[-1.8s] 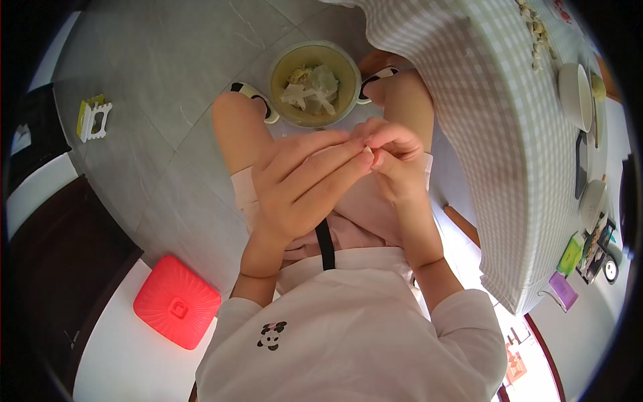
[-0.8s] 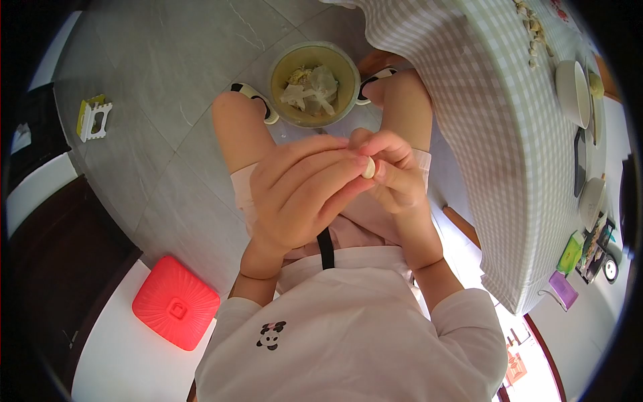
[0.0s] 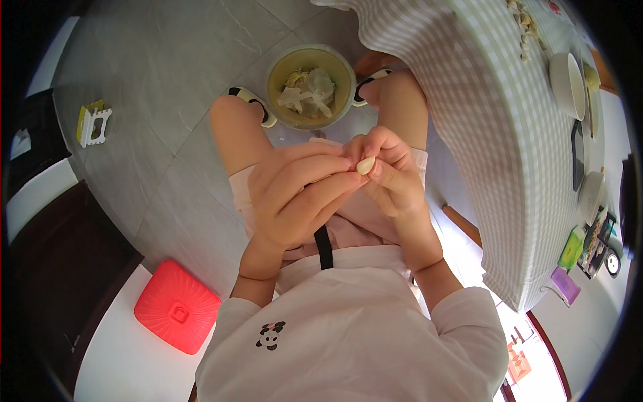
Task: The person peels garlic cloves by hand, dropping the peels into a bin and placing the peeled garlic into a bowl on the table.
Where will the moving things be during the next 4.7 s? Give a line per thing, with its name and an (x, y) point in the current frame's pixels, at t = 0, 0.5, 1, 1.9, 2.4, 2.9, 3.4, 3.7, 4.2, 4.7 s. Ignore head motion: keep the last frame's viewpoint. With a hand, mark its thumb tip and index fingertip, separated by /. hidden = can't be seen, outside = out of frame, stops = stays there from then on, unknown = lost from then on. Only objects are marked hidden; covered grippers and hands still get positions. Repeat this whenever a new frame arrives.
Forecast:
garlic clove: (366, 165) (354, 153) (344, 155) (347, 154) (349, 153) (346, 151) (351, 152) (364, 155) (594, 115) hidden
left hand: (360, 177)/(355, 173) (343, 163)/(340, 150) (345, 163)/(343, 148) (336, 159)/(339, 148) (333, 150)/(339, 147) (336, 149)/(336, 143) (303, 132)/(317, 139) (292, 77)/(298, 91) (305, 83)/(303, 83) (301, 86)/(300, 89)
right hand: (372, 167)/(367, 155) (369, 148)/(344, 141) (355, 150)/(353, 126) (353, 157)/(346, 145) (350, 163)/(354, 143) (348, 161)/(350, 144) (353, 161)/(354, 137) (366, 164)/(368, 149) (597, 119)/(599, 115) (548, 38)/(547, 31)

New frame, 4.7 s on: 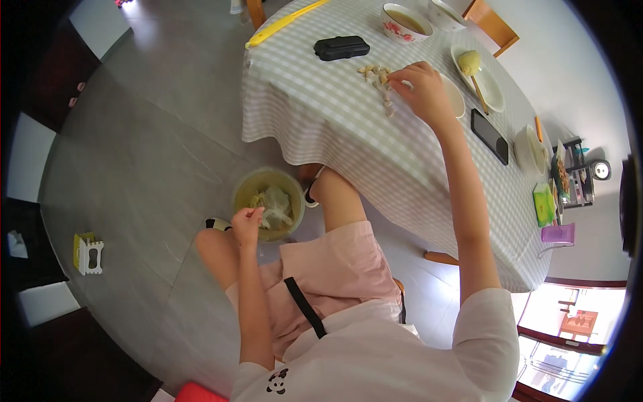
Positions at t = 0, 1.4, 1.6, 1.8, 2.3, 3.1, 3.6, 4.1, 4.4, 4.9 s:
garlic clove: hidden (308, 141) (271, 184) (266, 209) (269, 215) stops
left hand: (258, 208)/(258, 211) (249, 204)/(256, 209) (250, 206)/(257, 202) (261, 214)/(266, 208) (268, 220)/(268, 216) (258, 208)/(257, 205) (267, 214)/(268, 210) stops
right hand: (396, 83)/(394, 77) (316, 139)/(306, 131) (277, 186)/(271, 179) (272, 210)/(268, 208) (273, 216)/(274, 216) (274, 212)/(268, 210) (275, 207)/(270, 207) (274, 209)/(271, 209) stops

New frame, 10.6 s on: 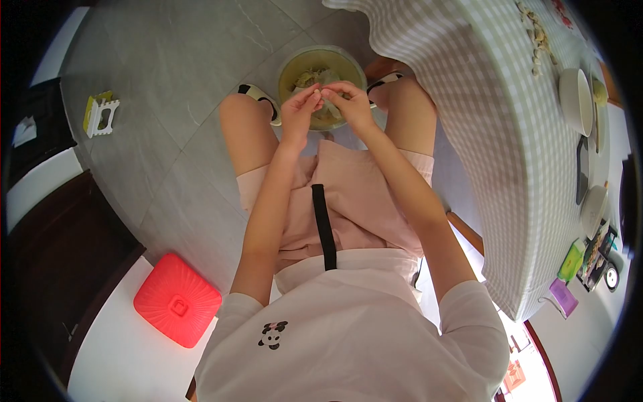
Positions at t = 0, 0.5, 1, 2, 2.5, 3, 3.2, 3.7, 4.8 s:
garlic clove: (318, 91) (315, 90) (318, 92) (320, 92) (321, 92) (323, 93) (321, 93) (437, 101) hidden
left hand: (318, 94)/(318, 86) (314, 93)/(316, 86) (314, 95)/(314, 90) (315, 97)/(315, 92) (318, 97)/(316, 89) (320, 97)/(322, 91) (317, 96)/(319, 91) (303, 90)/(309, 96) (300, 92)/(308, 91)
right hand: (325, 95)/(324, 90) (330, 88)/(327, 92) (322, 95)/(319, 90) (326, 95)/(326, 94) (326, 94)/(325, 94) (337, 88)/(339, 97) (327, 94)/(327, 97) (435, 111)/(445, 97) (537, 36)/(538, 33)

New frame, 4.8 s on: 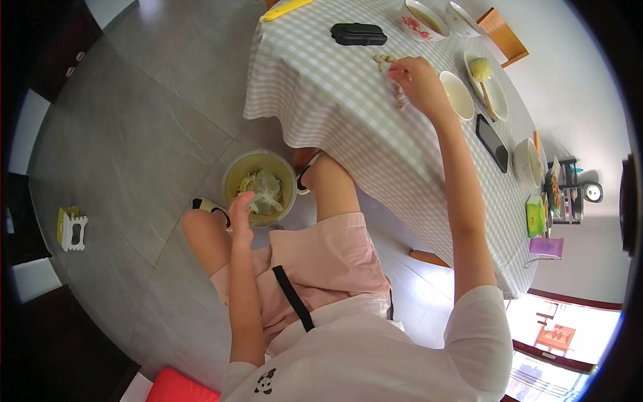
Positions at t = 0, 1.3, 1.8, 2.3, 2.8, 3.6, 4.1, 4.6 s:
left hand: (242, 196)/(248, 194) (259, 200)/(259, 196) (260, 202)/(259, 197) (251, 196)/(252, 195) (254, 190)/(254, 187) (260, 197)/(262, 196) (258, 196)/(258, 191) (261, 200)/(260, 196)
right hand: (391, 76)/(393, 72) (264, 198)/(263, 198) (264, 199)/(263, 199) (266, 195)/(262, 193) (268, 192)/(265, 188) (266, 196)/(264, 196) (265, 192)/(262, 195) (267, 200)/(268, 198)

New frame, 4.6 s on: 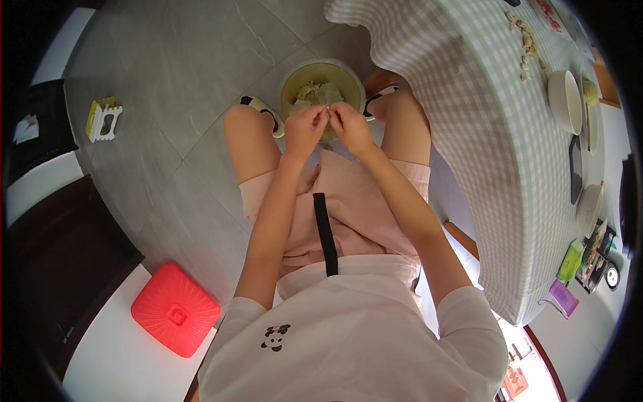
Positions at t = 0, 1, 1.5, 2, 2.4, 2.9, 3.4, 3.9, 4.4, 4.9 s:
right hand: (331, 115)/(334, 113) (335, 113)/(336, 109) (335, 113)/(336, 111) (335, 110)/(334, 109) (334, 113)/(334, 110) (334, 108)/(332, 110) (334, 111)/(334, 109) (335, 109)/(336, 109) (337, 106)/(334, 106) (338, 103)/(334, 104)

